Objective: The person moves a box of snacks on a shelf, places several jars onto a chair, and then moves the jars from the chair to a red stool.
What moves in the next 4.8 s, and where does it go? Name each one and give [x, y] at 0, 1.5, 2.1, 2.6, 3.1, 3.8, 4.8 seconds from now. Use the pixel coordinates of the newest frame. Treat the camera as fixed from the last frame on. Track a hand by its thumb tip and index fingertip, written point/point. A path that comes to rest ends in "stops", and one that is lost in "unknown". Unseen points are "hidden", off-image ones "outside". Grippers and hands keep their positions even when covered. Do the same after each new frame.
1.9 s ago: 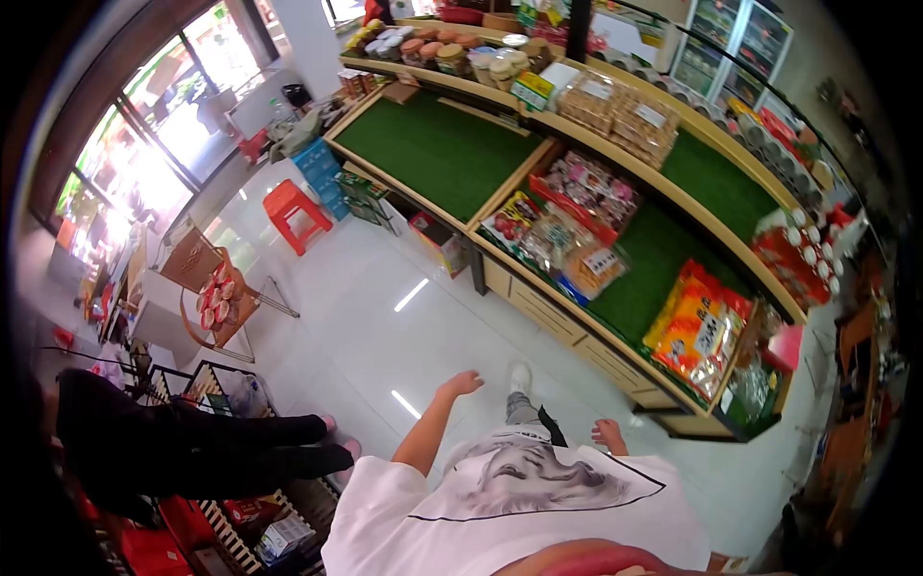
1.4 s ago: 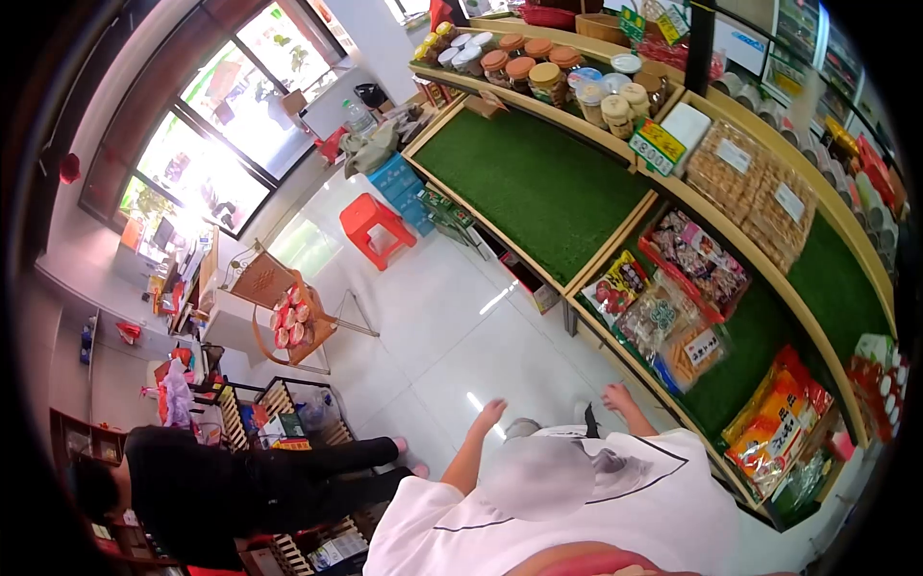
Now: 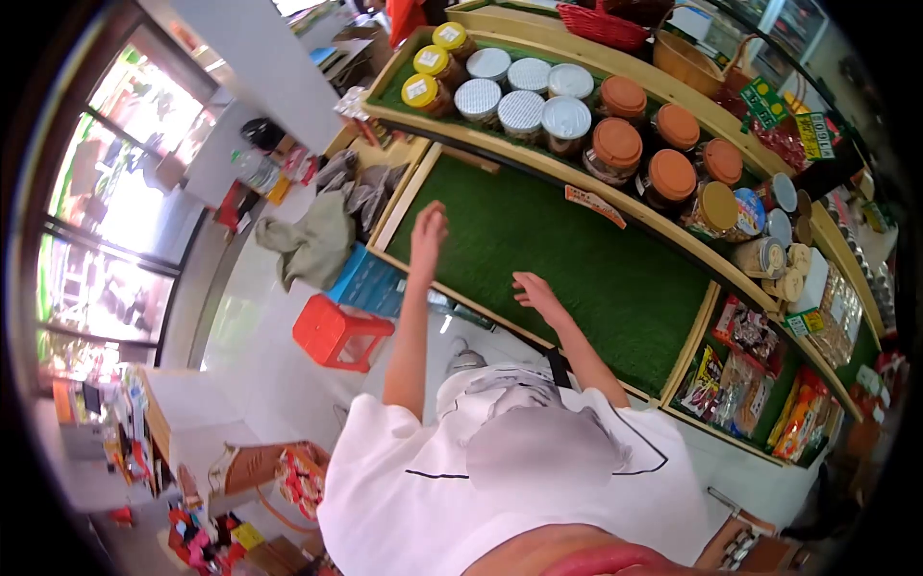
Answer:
yellow-lidded jar: [454, 40] outside [537, 537] [498, 546] [622, 551] outside outside
left hand: [435, 214]/[439, 205] outside [505, 527]/[576, 513] [511, 550]/[511, 546] [638, 544]/[634, 540] outside outside
right hand: [518, 274]/[514, 278] outside [484, 535]/[528, 567] [493, 561]/[506, 566] [622, 556]/[635, 561] outside outside

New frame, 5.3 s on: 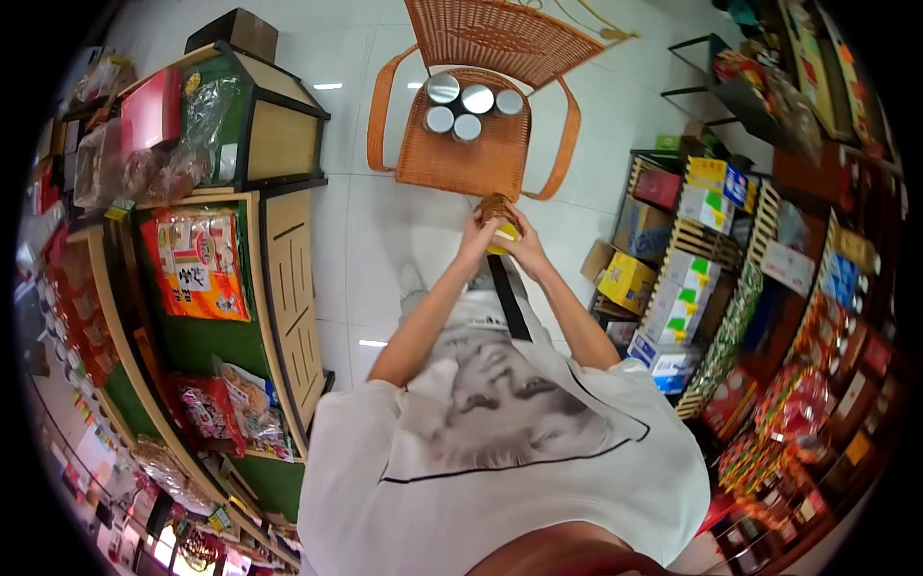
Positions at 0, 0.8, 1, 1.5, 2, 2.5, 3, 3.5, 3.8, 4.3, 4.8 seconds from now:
yellow-lidded jar: [498, 226] [497, 135] stops
left hand: [502, 219]/[485, 212] [503, 126]/[493, 133] [492, 147]/[479, 147] [362, 310]/[354, 305] [461, 428]/[467, 422] [413, 481]/[415, 472] [463, 479]/[468, 473] [413, 520]/[416, 515] [374, 533]/[376, 527] [328, 549]/[326, 544] outside
right hand: [492, 238]/[505, 204] [501, 134]/[510, 126] [503, 138]/[515, 132] [493, 209]/[497, 210] [393, 353]/[398, 339] [355, 392]/[358, 383] [346, 467]/[344, 459] [353, 480]/[353, 474] [334, 500]/[336, 494] [315, 531]/[316, 525] outside

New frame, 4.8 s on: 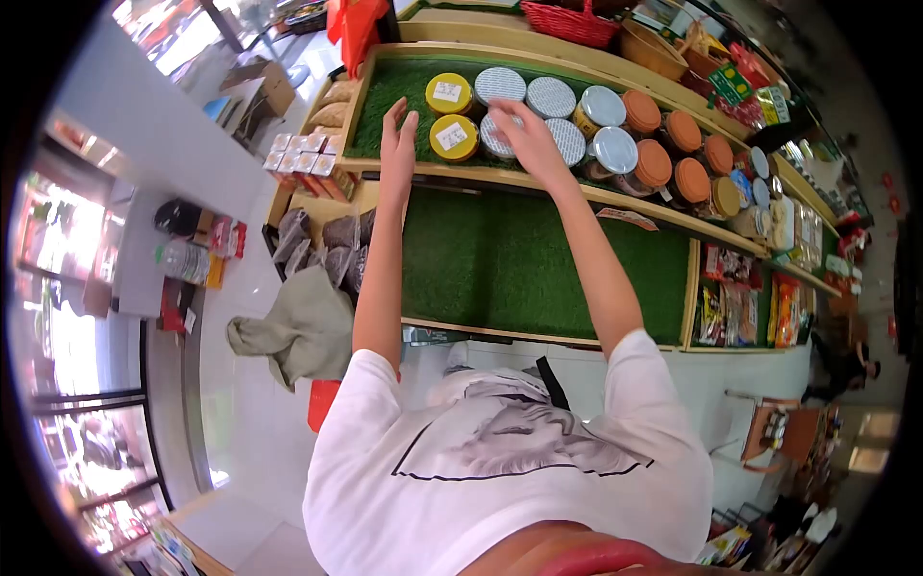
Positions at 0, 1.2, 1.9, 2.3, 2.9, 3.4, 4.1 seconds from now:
yellow-lidded jar: [450, 96] [769, 479] [692, 517] [736, 472] [767, 462] [783, 457] [801, 435]
left hand: [413, 115]/[406, 101] [749, 495]/[779, 456] [697, 517]/[700, 512] [738, 471]/[741, 466] [774, 462]/[773, 460] [788, 456]/[786, 455] [809, 430]/[805, 432]
right hand: [499, 114]/[492, 106] [732, 491]/[779, 467] [692, 519]/[700, 517] [737, 476]/[744, 473] [767, 466]/[767, 461] [786, 461]/[784, 457] [806, 435]/[795, 437]

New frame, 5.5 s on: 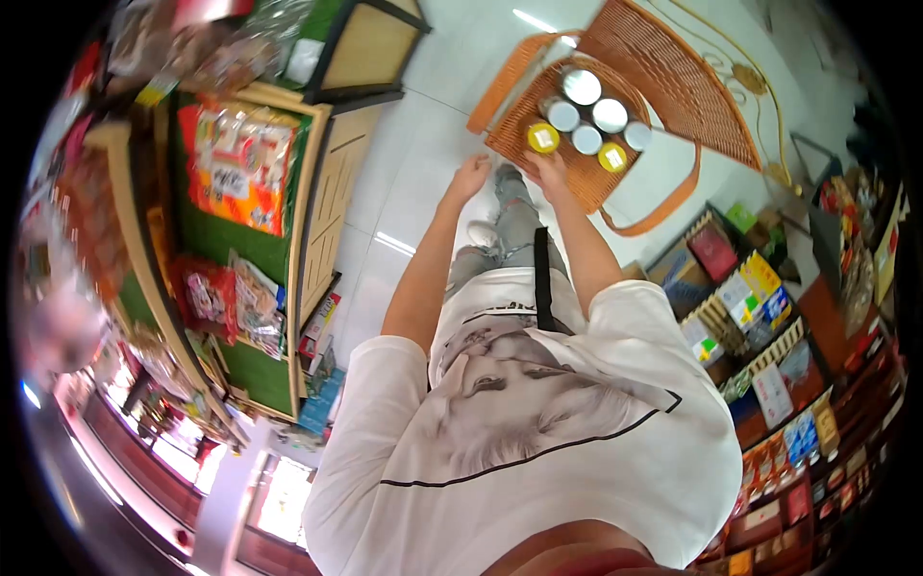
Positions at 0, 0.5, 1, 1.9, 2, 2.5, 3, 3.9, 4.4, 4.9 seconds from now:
yellow-lidded jar: hidden hidden hidden [235, 448] [235, 448] [235, 448] [235, 448] [241, 453] [248, 495] [297, 496]
left hand: [491, 163]/[487, 157] [406, 330]/[405, 320] [427, 368]/[431, 358] [422, 400]/[428, 393] [416, 407]/[422, 401] [338, 422]/[341, 417] [296, 437]/[297, 432] [239, 457]/[236, 451] [255, 505]/[246, 502] [294, 504]/[289, 499]
right hand: [527, 153]/[539, 148] [513, 249]/[515, 247] [392, 307]/[394, 297] [316, 363]/[318, 354] [316, 366]/[318, 356] [310, 388]/[312, 382] [271, 427]/[273, 423] [242, 466]/[237, 464] [262, 504]/[258, 508] [300, 507]/[297, 509]

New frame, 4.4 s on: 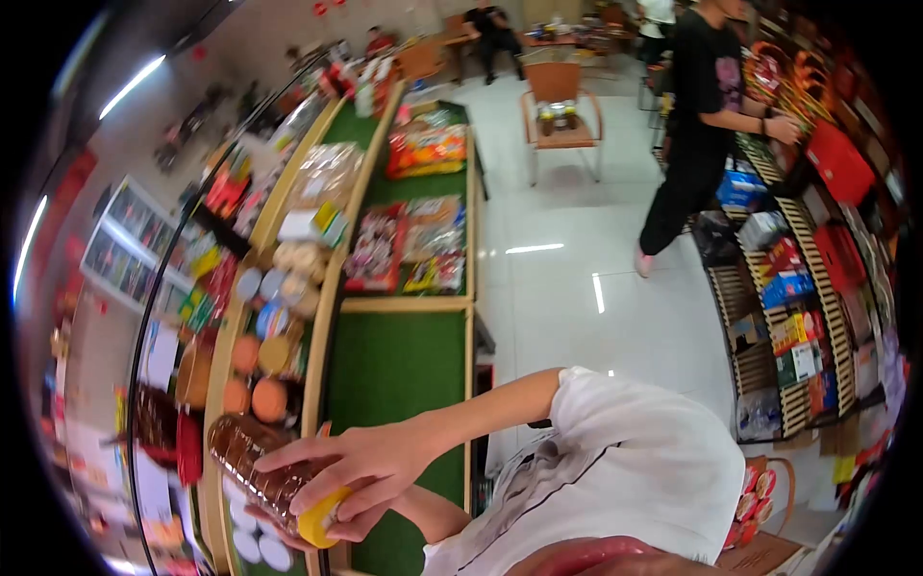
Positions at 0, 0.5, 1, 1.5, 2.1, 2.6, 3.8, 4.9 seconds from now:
yellow-lidded jar: [281, 480] [549, 197] [542, 175] [571, 133] [579, 96] [564, 86] [559, 119] hidden
left hand: [290, 509]/[244, 493] [552, 198]/[531, 183] [537, 165]/[533, 159] [569, 121]/[567, 118] [576, 83]/[573, 85] [558, 79]/[559, 86] [556, 109]/[555, 115] [594, 184]/[597, 194]
right hand: [345, 518]/[305, 510] [572, 202]/[562, 174] [547, 163]/[545, 156] [575, 123]/[577, 120] [580, 87]/[583, 86] [562, 77]/[563, 75] [559, 109]/[565, 116] [546, 145]/[546, 150]

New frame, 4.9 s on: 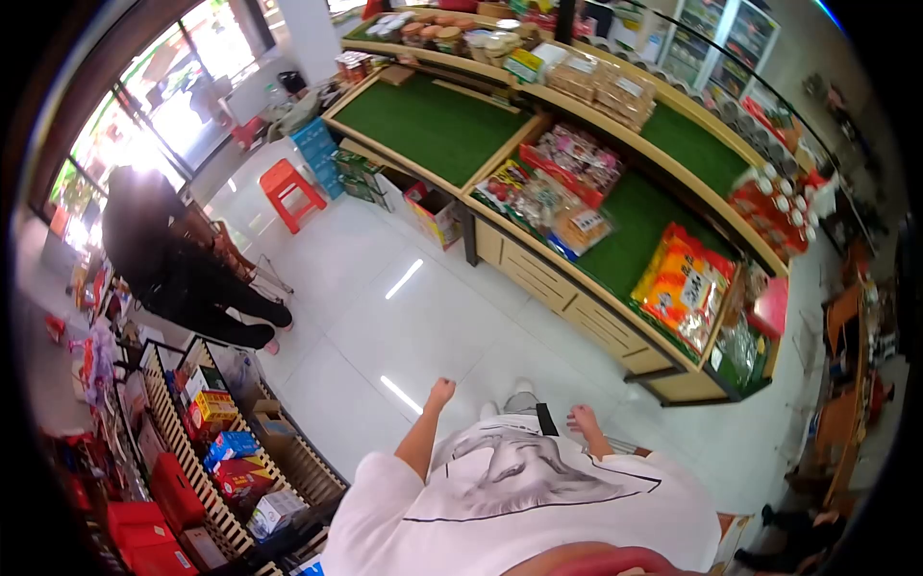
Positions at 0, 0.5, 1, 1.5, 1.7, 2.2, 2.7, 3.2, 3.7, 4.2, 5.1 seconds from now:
jar with white patterned lid: hidden hidden [378, 32] [378, 32] [378, 32] [378, 32] [379, 32] [370, 30] [351, 60] [333, 125] [364, 182]
left hand: [455, 380]/[449, 380] [409, 330]/[409, 335] [338, 324]/[341, 332] [306, 224]/[308, 231] [314, 160]/[317, 164] [353, 75]/[356, 74] [376, 27]/[380, 31] [367, 26]/[371, 24] [348, 50]/[360, 53] [334, 113]/[342, 120] [372, 173]/[374, 188]
right hand: [571, 406]/[571, 406] [518, 333]/[518, 336] [453, 236]/[457, 240] [401, 195]/[407, 200] [397, 182]/[402, 186] [368, 85]/[373, 87] [369, 34]/[382, 34] [361, 33]/[372, 33] [345, 62]/[365, 66] [325, 126]/[338, 141] [352, 177]/[360, 196]

